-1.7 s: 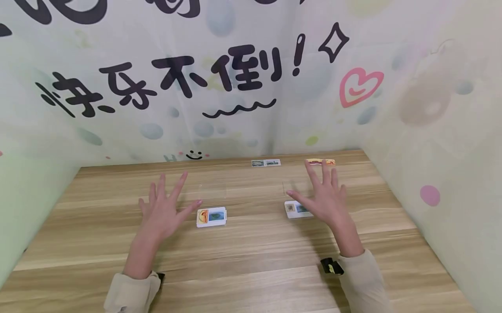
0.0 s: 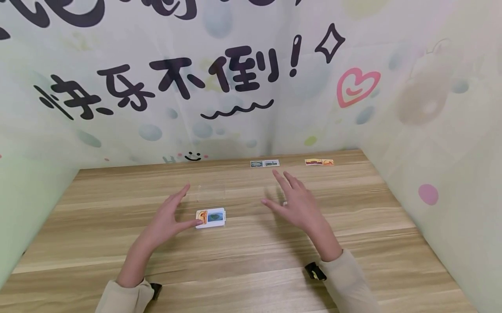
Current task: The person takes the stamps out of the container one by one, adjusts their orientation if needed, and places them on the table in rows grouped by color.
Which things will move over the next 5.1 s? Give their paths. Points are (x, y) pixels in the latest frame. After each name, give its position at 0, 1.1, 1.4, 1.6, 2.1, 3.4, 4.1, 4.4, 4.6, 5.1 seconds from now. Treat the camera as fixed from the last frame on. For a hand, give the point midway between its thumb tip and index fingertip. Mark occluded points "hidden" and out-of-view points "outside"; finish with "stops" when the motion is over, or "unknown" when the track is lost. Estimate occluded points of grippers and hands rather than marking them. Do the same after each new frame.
left hand: (195, 203) (199, 212) (199, 213) (199, 215) (199, 216) stops
right hand: (268, 185) (251, 194) (248, 196) (246, 196) (239, 199) (228, 205) (223, 210) stops

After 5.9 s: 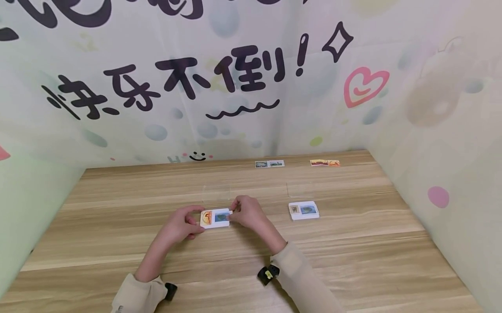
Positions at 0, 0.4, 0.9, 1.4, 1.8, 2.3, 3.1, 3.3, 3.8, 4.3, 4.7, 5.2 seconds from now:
blue landscape postage stamp: (222, 217) (223, 217) (223, 216) (225, 213) (226, 212) (226, 209) (229, 203) (230, 202) (232, 199) (234, 197) stops
right hand: (229, 215) (230, 214) (231, 213) (231, 210) (233, 209) (231, 205) (235, 199) (236, 198) (238, 196) (241, 194) stops

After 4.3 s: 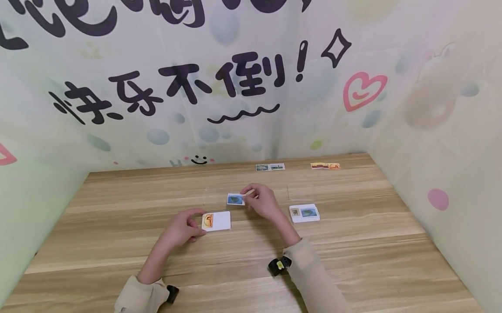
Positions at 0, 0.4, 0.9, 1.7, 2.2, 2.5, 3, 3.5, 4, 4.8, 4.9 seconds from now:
blue landscape postage stamp: (235, 199) (237, 198) (237, 198) (241, 195) (241, 191) (242, 188) (244, 183) (244, 180) (245, 178) stops
right hand: (242, 196) (243, 195) (244, 194) (246, 192) (246, 188) (247, 185) (249, 179) (249, 177) (251, 175) stops

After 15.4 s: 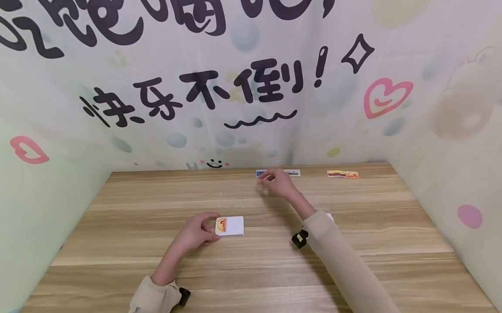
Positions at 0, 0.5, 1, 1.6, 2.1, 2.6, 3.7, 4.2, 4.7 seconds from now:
right hand: (258, 180) (256, 184) (253, 187) (250, 190) (247, 193) (244, 197) (237, 201) (234, 202) (233, 204)

